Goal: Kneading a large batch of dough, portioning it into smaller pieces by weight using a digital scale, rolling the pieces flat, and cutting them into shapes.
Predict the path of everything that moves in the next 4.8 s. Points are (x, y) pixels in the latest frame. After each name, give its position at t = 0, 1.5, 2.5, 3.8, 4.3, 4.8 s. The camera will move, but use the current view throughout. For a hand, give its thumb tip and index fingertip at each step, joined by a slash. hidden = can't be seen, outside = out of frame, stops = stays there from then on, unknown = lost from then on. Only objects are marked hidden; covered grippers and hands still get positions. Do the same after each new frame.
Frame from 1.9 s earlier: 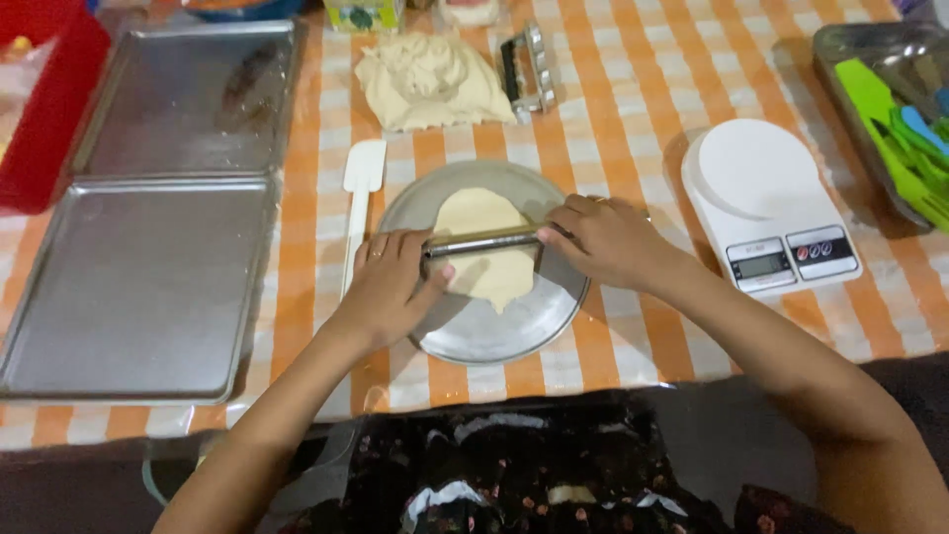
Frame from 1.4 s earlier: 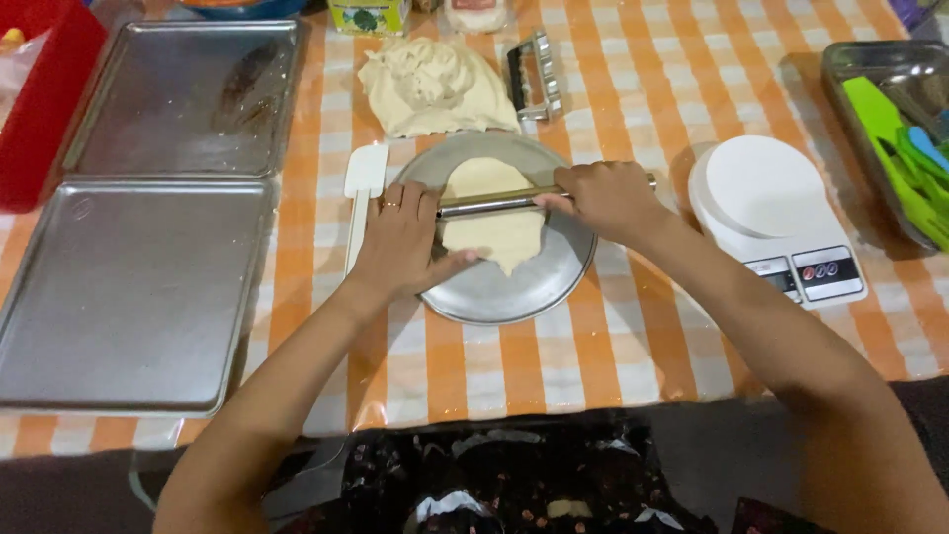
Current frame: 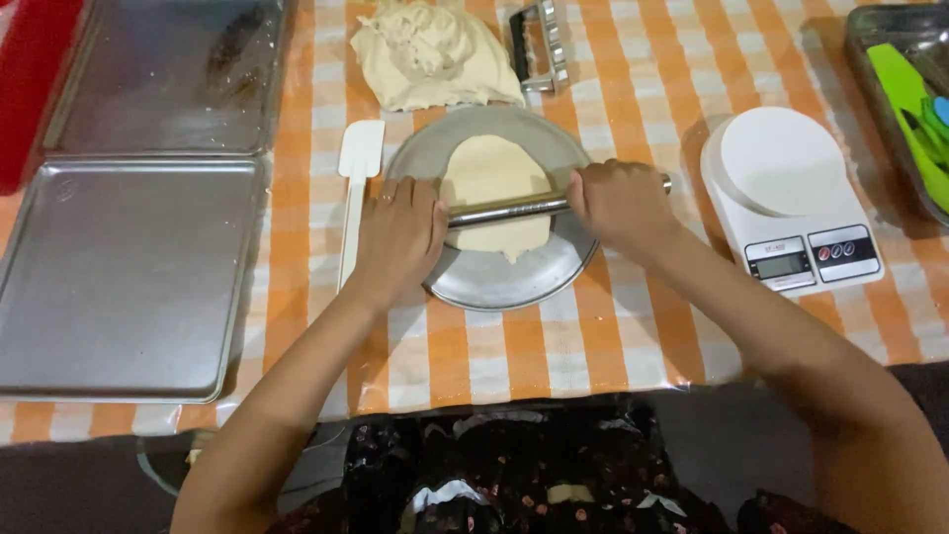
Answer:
steel rolling pin: (522, 208) (504, 251) (503, 235) (543, 206) (528, 261) (527, 261)
round metal plate: (492, 208) (492, 208) (492, 208) (505, 275) stops
flat piece of dough: (495, 196) (495, 196) (495, 196) (513, 273) stops
left hand: (441, 204)/(428, 210) (443, 262)/(426, 252) (436, 205)/(414, 225) (476, 402)/(421, 260) (478, 263)/(450, 238) (458, 230)/(449, 196)
right hand: (565, 174)/(596, 208) (576, 231)/(592, 236) (566, 210)/(584, 253) (608, 204)/(625, 274) (592, 250)/(614, 258) (586, 235)/(599, 218)

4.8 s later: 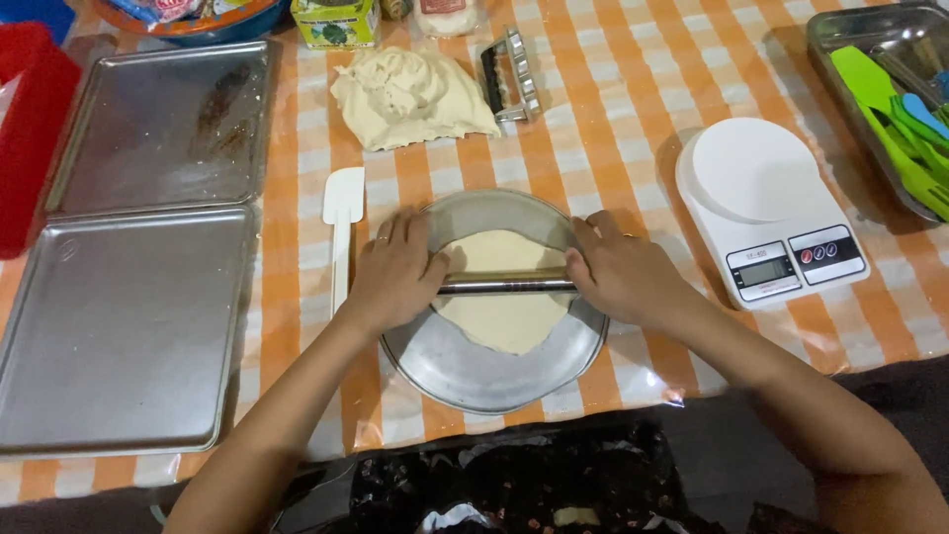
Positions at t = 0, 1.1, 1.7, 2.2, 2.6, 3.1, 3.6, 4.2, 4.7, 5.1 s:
steel rolling pin: (512, 283) (509, 262) (507, 250) (504, 237) (502, 227) (507, 218) (510, 216) (506, 247) (507, 277) (505, 284)
left hand: (442, 257)/(433, 225) (439, 239)/(426, 238) (430, 232)/(423, 224) (431, 213)/(423, 214) (430, 199)/(428, 202) (433, 176)/(418, 151) (433, 162)/(424, 135) (469, 199)/(450, 196) (446, 299)/(435, 271) (456, 329)/(430, 277)
right hand: (566, 255)/(581, 236) (558, 234)/(573, 236) (556, 222)/(559, 217) (563, 212)/(556, 220) (562, 198)/(551, 208) (568, 186)/(566, 201) (580, 174)/(583, 179) (547, 214)/(583, 230) (572, 292)/(569, 263) (574, 302)/(589, 265)

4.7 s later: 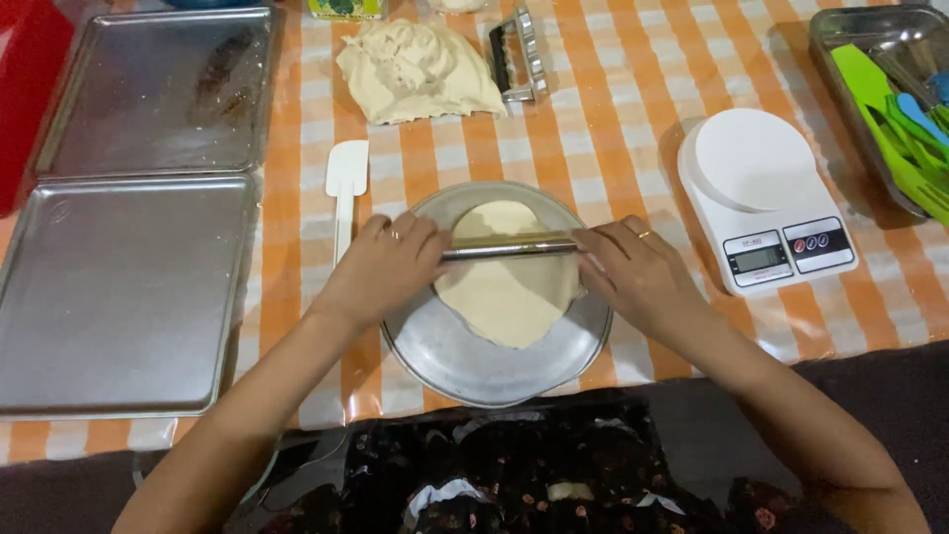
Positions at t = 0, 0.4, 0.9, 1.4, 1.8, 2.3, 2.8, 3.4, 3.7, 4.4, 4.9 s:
steel rolling pin: (509, 248) (506, 256) (510, 293) (508, 304) (509, 318) (513, 320) (509, 337) (512, 353) (512, 355) (508, 365) (500, 355)
left hand: (447, 269)/(436, 241) (457, 298)/(431, 248) (450, 430)/(432, 282) (448, 426)/(432, 301) (448, 420)/(432, 328) (461, 436)/(450, 300) (468, 429)/(445, 328) (483, 413)/(444, 359) (486, 410)/(455, 352) (474, 396)/(450, 373) (489, 404)/(475, 389)
right hand: (572, 264)/(571, 235) (573, 275)/(588, 240) (557, 397)/(582, 272) (558, 401)/(581, 294) (563, 399)/(583, 317) (566, 405)/(578, 301) (560, 398)/(582, 326) (560, 393)/(586, 356) (560, 390)/(586, 362) (562, 394)/(585, 394) (572, 388)/(578, 347)

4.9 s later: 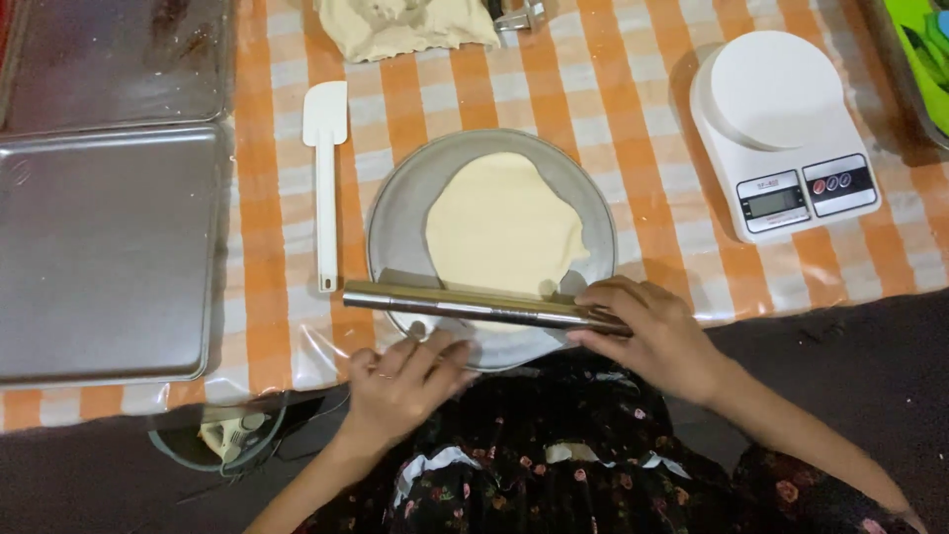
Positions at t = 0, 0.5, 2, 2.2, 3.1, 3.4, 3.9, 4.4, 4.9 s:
steel rolling pin: (500, 310) (497, 301) (496, 237) (493, 242) (476, 196) (507, 179) (527, 165) (485, 178) (478, 165)
round metal plate: (491, 251) (491, 242) (459, 187) (459, 187) (459, 187) (458, 200) (492, 189) (501, 212) (501, 212)
flat piece of dough: (501, 237) (503, 227) (463, 180) (463, 180) (463, 180) (464, 194) (495, 187) (503, 213) (503, 213)
left hand: (489, 360)/(474, 346) (525, 340)/(523, 344) (478, 347)/(433, 275) (474, 347)/(437, 289) (410, 266)/(395, 231) (411, 279)/(337, 228) (426, 248)/(389, 155) (390, 171)/(391, 159) (394, 174)/(395, 152)
right hand: (575, 342)/(581, 301) (579, 312)/(577, 298) (570, 204)/(556, 179) (581, 205)/(558, 182) (531, 105)/(577, 135) (572, 73)/(584, 115) (593, 68)/(638, 103) (562, 94)/(584, 118) (539, 82)/(555, 99)

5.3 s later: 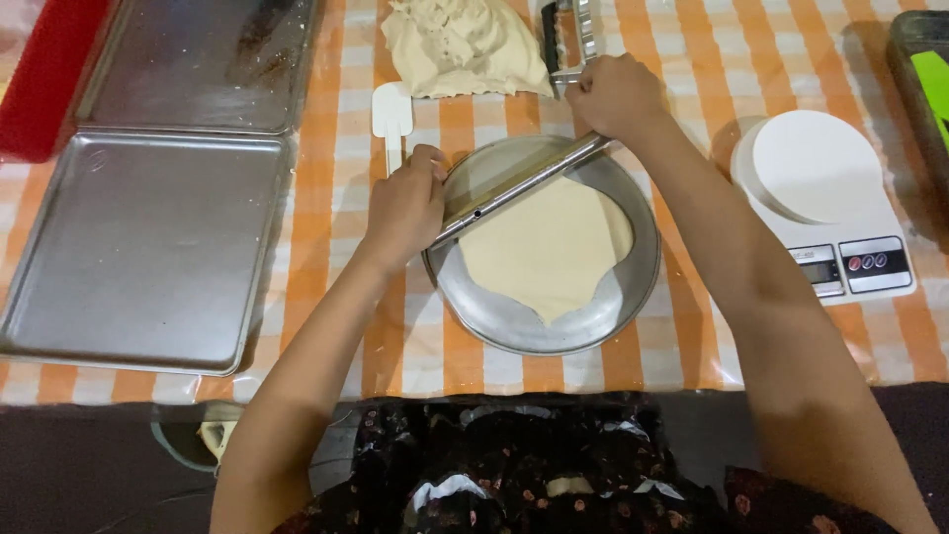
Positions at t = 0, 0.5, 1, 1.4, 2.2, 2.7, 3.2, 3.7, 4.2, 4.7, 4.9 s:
steel rolling pin: (519, 191) (531, 178) (527, 172) (546, 107) (638, 204) (606, 221) (593, 215) (598, 201) (599, 195) (621, 194) (614, 186)
round metal plate: (541, 245) (541, 245) (541, 245) (541, 245) (559, 261) (560, 270) stops
flat piece of dough: (543, 248) (543, 248) (543, 248) (543, 248) (560, 261) stops
left hand: (429, 179)/(442, 163) (475, 179)/(464, 165) (435, 141)/(430, 169) (386, 68)/(394, 60) (534, 355)/(455, 236) (551, 222)/(518, 190) (540, 215)/(515, 191) (532, 156)/(518, 150) (526, 138)/(514, 145) (550, 101)/(531, 111) (577, 95)/(558, 90)
right hand: (578, 88)/(601, 108) (572, 94)/(581, 134) (563, 91)/(595, 157) (628, 131)/(645, 138) (692, 259)/(691, 234) (683, 259)/(673, 214) (668, 190)/(688, 229) (686, 159)/(708, 187) (681, 147)/(698, 176) (682, 174)/(679, 213) (655, 248)/(683, 257)

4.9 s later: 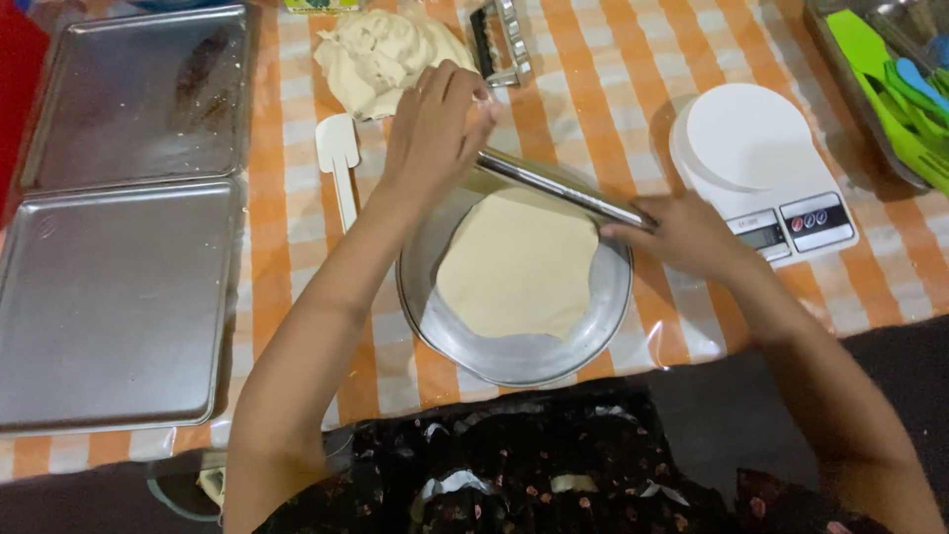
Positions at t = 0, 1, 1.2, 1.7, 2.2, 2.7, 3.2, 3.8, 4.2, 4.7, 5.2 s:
steel rolling pin: (552, 184) (625, 135) (599, 130) (588, 190) (545, 205) (546, 197) (575, 199) (574, 183) (587, 183) (618, 116) (510, 239)
round metal plate: (515, 273) (505, 263) (486, 245) (516, 257) (516, 257) (516, 257) (516, 257) (516, 257) (516, 257) (502, 249) (469, 236)
flat piece of dough: (517, 264) (510, 256) (490, 234) (519, 243) (519, 243) (519, 243) (519, 243) (519, 243) (519, 243) (506, 233) (477, 222)
left hand: (495, 104)/(481, 99) (516, 386)/(422, 280) (534, 348)/(421, 294) (536, 336)/(476, 330) (491, 152)/(478, 152) (493, 141)/(488, 140) (491, 131)/(482, 138) (513, 142)/(502, 138) (574, 350)/(593, 309) (575, 336)/(610, 307) (464, 284)/(453, 245)
right hand: (603, 237)/(632, 241) (631, 202)/(625, 226) (621, 206)/(631, 219) (651, 222)/(664, 203) (591, 248)/(613, 218) (602, 201)/(619, 221) (622, 186)/(627, 233) (628, 174)/(643, 224) (614, 205)/(646, 231) (661, 172)/(666, 215) (564, 226)/(586, 197)

